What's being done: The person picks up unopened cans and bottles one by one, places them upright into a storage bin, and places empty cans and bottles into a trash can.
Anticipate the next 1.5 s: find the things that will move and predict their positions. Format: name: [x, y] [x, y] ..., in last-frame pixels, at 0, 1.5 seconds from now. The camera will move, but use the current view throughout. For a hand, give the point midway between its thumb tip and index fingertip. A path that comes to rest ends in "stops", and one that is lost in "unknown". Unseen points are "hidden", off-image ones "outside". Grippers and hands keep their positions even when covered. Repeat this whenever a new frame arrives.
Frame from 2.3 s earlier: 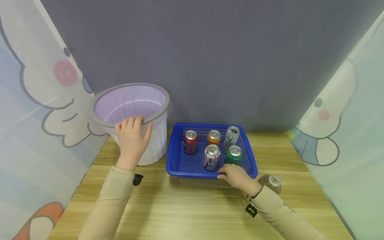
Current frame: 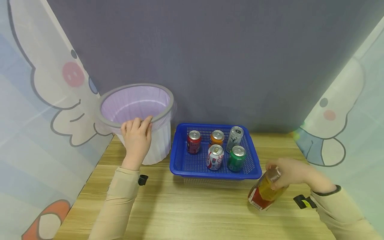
plastic tea bottle with red and yellow label: [266, 189] [209, 128]
right hand: [273, 185] [221, 124]

